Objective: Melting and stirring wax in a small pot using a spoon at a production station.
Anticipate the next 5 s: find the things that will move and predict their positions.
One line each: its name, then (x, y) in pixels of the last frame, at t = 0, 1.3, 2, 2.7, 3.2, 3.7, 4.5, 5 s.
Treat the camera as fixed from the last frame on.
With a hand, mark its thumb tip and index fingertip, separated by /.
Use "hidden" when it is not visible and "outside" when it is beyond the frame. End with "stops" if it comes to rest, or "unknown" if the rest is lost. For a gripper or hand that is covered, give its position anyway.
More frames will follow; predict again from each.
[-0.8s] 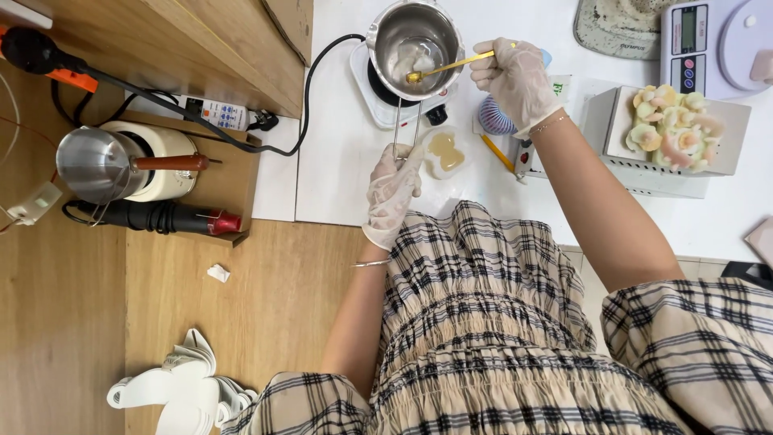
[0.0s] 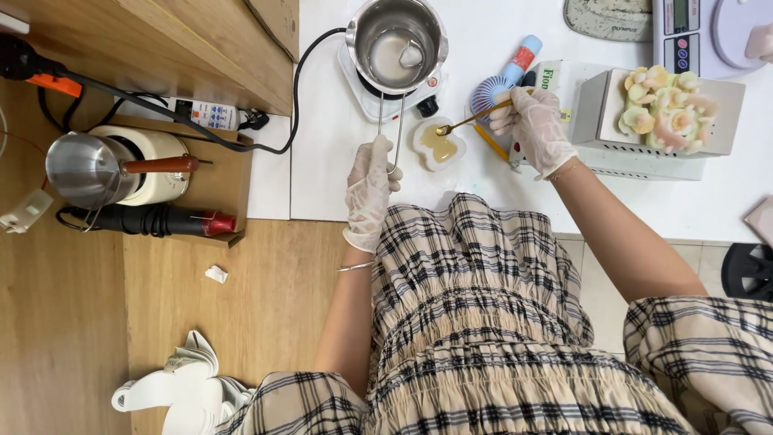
small gold spoon: (476, 116) (468, 111) (440, 47) (448, 50) (475, 90) (470, 129) (467, 124) (474, 113)
left hand: (385, 140)/(394, 150) (333, 148)/(355, 154) (411, 141)/(406, 154) (412, 152)/(398, 155) (402, 146)/(392, 158) (361, 136)/(379, 151) (320, 153)/(344, 165) (318, 155)/(341, 167)
right hand: (516, 87)/(498, 101) (500, 77)/(492, 93) (476, 11)/(458, 26) (495, 14)/(473, 33) (535, 48)/(508, 67) (514, 108)/(496, 119) (509, 95)/(495, 107) (511, 85)/(501, 99)

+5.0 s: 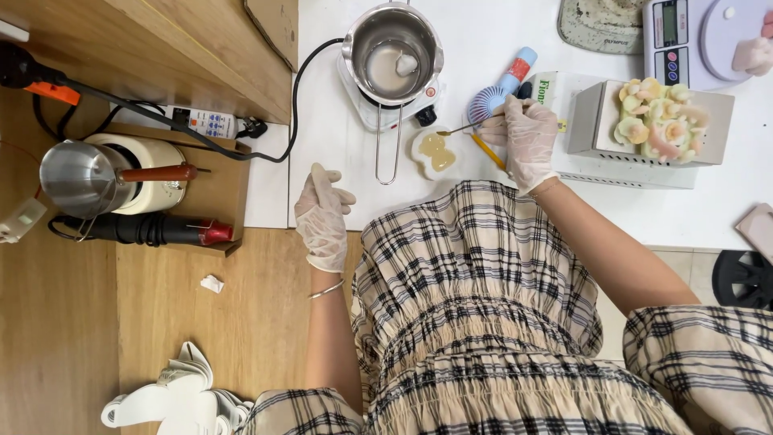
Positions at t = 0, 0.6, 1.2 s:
small gold spoon: (473, 124) (474, 124) (442, 58)
left hand: (318, 167)/(340, 178) (320, 169)/(341, 181) (342, 167)/(345, 166)
right hand: (510, 97)/(500, 111) (506, 98)/(495, 111) (495, 41)/(473, 47)

